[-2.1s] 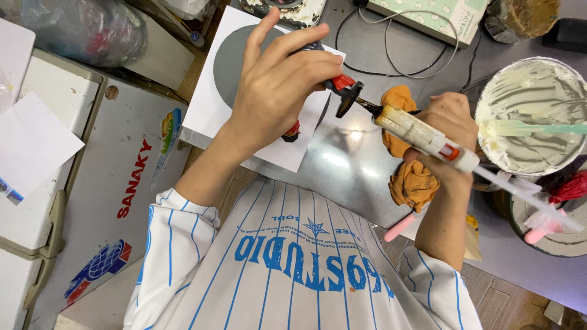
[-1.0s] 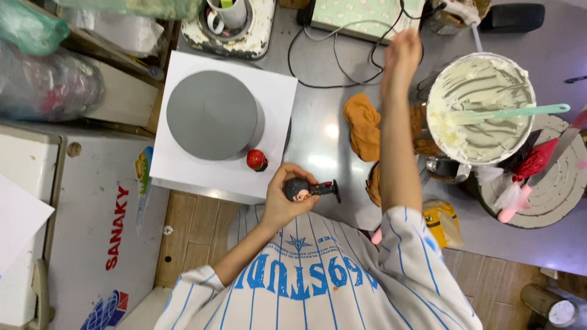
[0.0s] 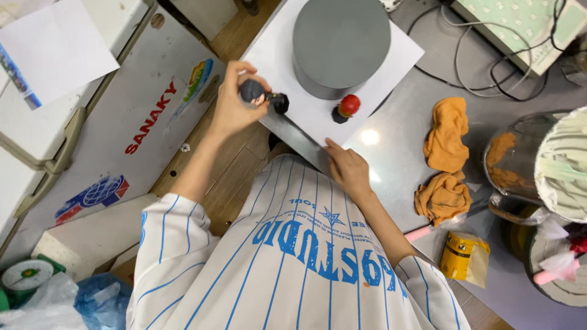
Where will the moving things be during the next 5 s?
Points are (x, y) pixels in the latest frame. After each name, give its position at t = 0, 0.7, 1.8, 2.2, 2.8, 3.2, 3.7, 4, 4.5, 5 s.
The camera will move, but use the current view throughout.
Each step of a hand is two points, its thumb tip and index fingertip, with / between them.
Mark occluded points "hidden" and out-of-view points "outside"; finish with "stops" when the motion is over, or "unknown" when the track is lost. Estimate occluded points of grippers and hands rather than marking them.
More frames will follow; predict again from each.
dark-haired figurine in black suit: (262, 95) (286, 81) (292, 73) (291, 76) (292, 78) (292, 75) (290, 75) stops
red Iron Man figurine: (346, 108) (346, 108) (346, 108) (346, 108) (346, 108) (346, 108) (346, 108) (346, 108) (377, 85) (384, 99)
left hand: (266, 103)/(255, 70) (283, 89)/(280, 44) (294, 88)/(280, 45) (293, 86)/(284, 55) (297, 85)/(286, 78) (296, 96)/(286, 66) (296, 98)/(279, 60) (291, 112)/(275, 93) (294, 126)/(287, 113) (300, 128)/(297, 116)
right hand: (334, 160)/(329, 150) (371, 148)/(370, 142) (374, 147)/(373, 142) (373, 146)/(373, 142) (373, 146)/(374, 142) (373, 147)/(373, 143) (374, 141)/(374, 135) (372, 111)/(392, 86) (369, 93)/(391, 68) (377, 106)/(397, 84)

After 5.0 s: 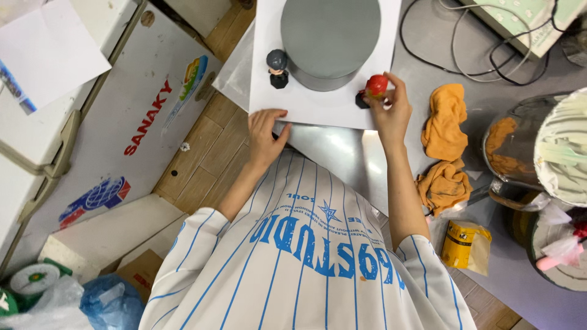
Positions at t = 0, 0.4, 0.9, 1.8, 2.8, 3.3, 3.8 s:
white hot glue gun: hidden outside outside outside (496, 141) (518, 160) (524, 158)
red Iron Man figurine: (373, 91) (382, 152) (388, 139) (401, 126) (384, 67) (433, 73) (435, 71)
left hand: (291, 126)/(287, 114) (379, 165)/(389, 133) (378, 126)/(382, 142) (389, 118)/(392, 132) (358, 70)/(371, 25) (414, 74)/(423, 29) (416, 74)/(424, 28)
right hand: (368, 98)/(386, 74) (386, 162)/(397, 121) (550, 25)/(568, 23) outside (453, 158)/(439, 122) (459, 177)/(446, 136) (462, 174)/(447, 136)

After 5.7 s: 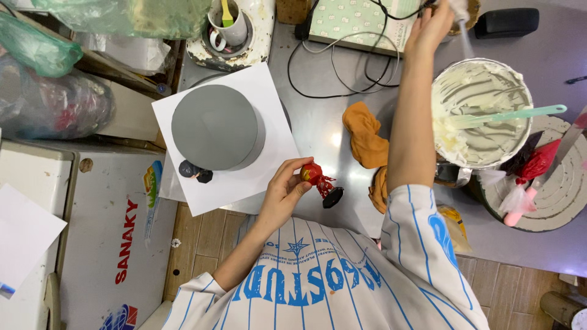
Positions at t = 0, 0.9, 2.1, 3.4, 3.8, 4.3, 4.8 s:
white hot glue gun: (456, 9) (385, 48) stops
red Iron Man figurine: (319, 182) (334, 165) (338, 148) (272, 125) (271, 128) (274, 128) (275, 131)
left hand: (313, 183)/(313, 160) (285, 193)/(302, 165) (318, 221)/(323, 198) (304, 211)/(306, 192) (303, 210)/(305, 190) (292, 197)/(292, 182) (294, 198)/(293, 184)
right hand: outside (321, 182)/(316, 163) (327, 163)/(334, 134) (270, 132)/(268, 114) (268, 139)/(271, 113) (273, 144)/(274, 131) (273, 145)/(270, 133)

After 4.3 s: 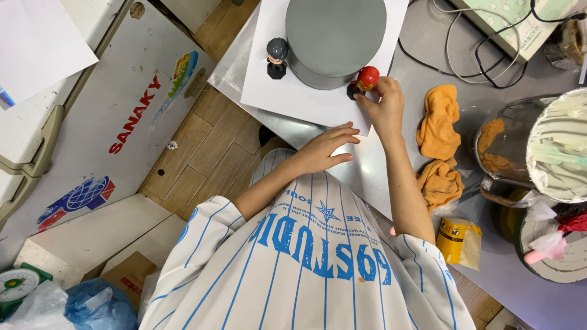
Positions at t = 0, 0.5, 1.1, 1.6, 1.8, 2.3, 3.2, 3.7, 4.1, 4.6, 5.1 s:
left hand: (352, 159)/(357, 145) (353, 160)/(357, 147) (353, 159)/(357, 145) (357, 155)/(366, 140) (367, 145)/(375, 124) (352, 155)/(363, 136) (265, 195)/(276, 191) (251, 205)/(255, 199) (254, 204)/(258, 204) (248, 207)/(253, 204) (245, 198)/(245, 198)
right hand: (357, 98)/(367, 86) (357, 99)/(363, 85) (368, 99)/(377, 83) (390, 131)/(401, 113) (388, 140)/(397, 121) (368, 154)/(363, 149) (279, 226)/(287, 210) (255, 225)/(257, 208) (250, 233)/(257, 215) (243, 234)/(255, 216) (250, 236)/(261, 221)

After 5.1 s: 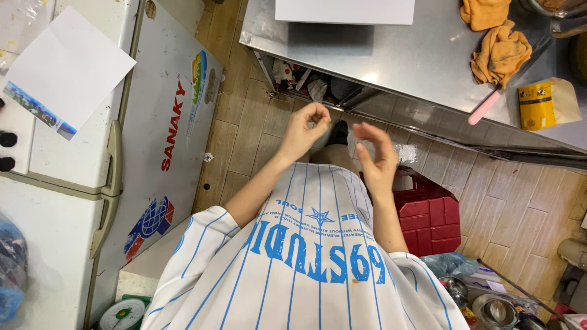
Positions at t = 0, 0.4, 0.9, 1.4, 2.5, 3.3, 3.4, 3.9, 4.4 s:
left hand: (329, 120)/(329, 120) (334, 123)/(343, 122) (319, 114)/(342, 98) (298, 95)/(299, 85) (270, 80)/(268, 85) (206, 182)/(209, 190) (204, 204)/(205, 210) (163, 291)/(163, 297) (149, 311)/(151, 318)
right hand: (353, 145)/(360, 124) (344, 130)/(346, 122) (363, 119)/(370, 117) (380, 110)/(391, 105) (462, 96)/(468, 85) (294, 127)/(288, 124) (277, 147)/(270, 145) (202, 215)/(192, 213) (154, 211)/(149, 211)

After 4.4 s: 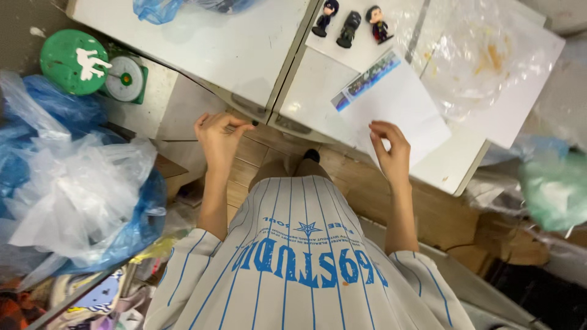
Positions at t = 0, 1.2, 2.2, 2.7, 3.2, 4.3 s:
dark purple masked figurine: (325, 17) (311, 51) (285, 87) (497, 308) outside outside
black Batman figurine: (349, 29) (349, 29) (341, 75) outside outside outside
dark figurine with red cape: (378, 25) (378, 25) (323, 87) (453, 308) outside outside
left hand: (250, 123)/(242, 126) (275, 72)/(270, 31) (289, 95)/(290, 83) (448, 285)/(479, 281) outside outside
right hand: (373, 133)/(372, 127) (312, 74)/(315, 65) (328, 81)/(330, 64) (452, 316)/(475, 312) outside outside

